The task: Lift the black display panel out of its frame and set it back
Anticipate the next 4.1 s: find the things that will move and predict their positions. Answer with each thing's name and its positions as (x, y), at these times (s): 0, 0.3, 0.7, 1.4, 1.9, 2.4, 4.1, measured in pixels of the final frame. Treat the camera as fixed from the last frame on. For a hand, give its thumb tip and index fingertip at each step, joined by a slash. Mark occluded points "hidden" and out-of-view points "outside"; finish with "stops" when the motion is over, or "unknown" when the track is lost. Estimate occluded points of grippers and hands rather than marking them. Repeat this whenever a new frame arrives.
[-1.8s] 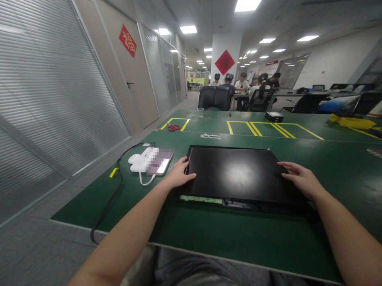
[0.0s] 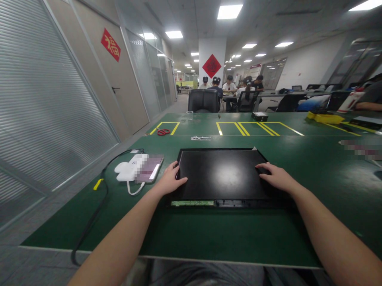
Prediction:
left hand: (186, 178)/(182, 168) (186, 178)/(182, 168) (186, 178)/(183, 167) (184, 176)/(179, 165) (175, 174)/(178, 169) (176, 167)/(179, 161) (176, 167)/(183, 157)
right hand: (260, 175)/(255, 168) (259, 174)/(254, 168) (261, 171)/(258, 165) (271, 167)/(266, 164) (274, 171)/(271, 170) stops

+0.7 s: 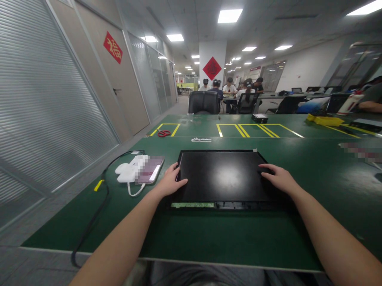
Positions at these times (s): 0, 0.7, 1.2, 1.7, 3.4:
left hand: (186, 180)/(184, 169) (184, 178)/(180, 167) (176, 175)/(179, 171) (177, 169)/(179, 163) (177, 169)/(184, 159)
right hand: (262, 173)/(258, 167) (271, 169)/(266, 166) (274, 173)/(272, 172) stops

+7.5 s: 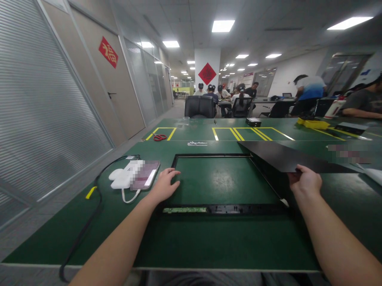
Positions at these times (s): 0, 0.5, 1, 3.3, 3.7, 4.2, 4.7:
black display panel: hidden (257, 154) (218, 164) (220, 179) stops
left hand: (178, 182)/(180, 175) (167, 161)/(174, 163) (163, 166)/(166, 160) (177, 177)/(178, 173) (177, 183)/(177, 180) stops

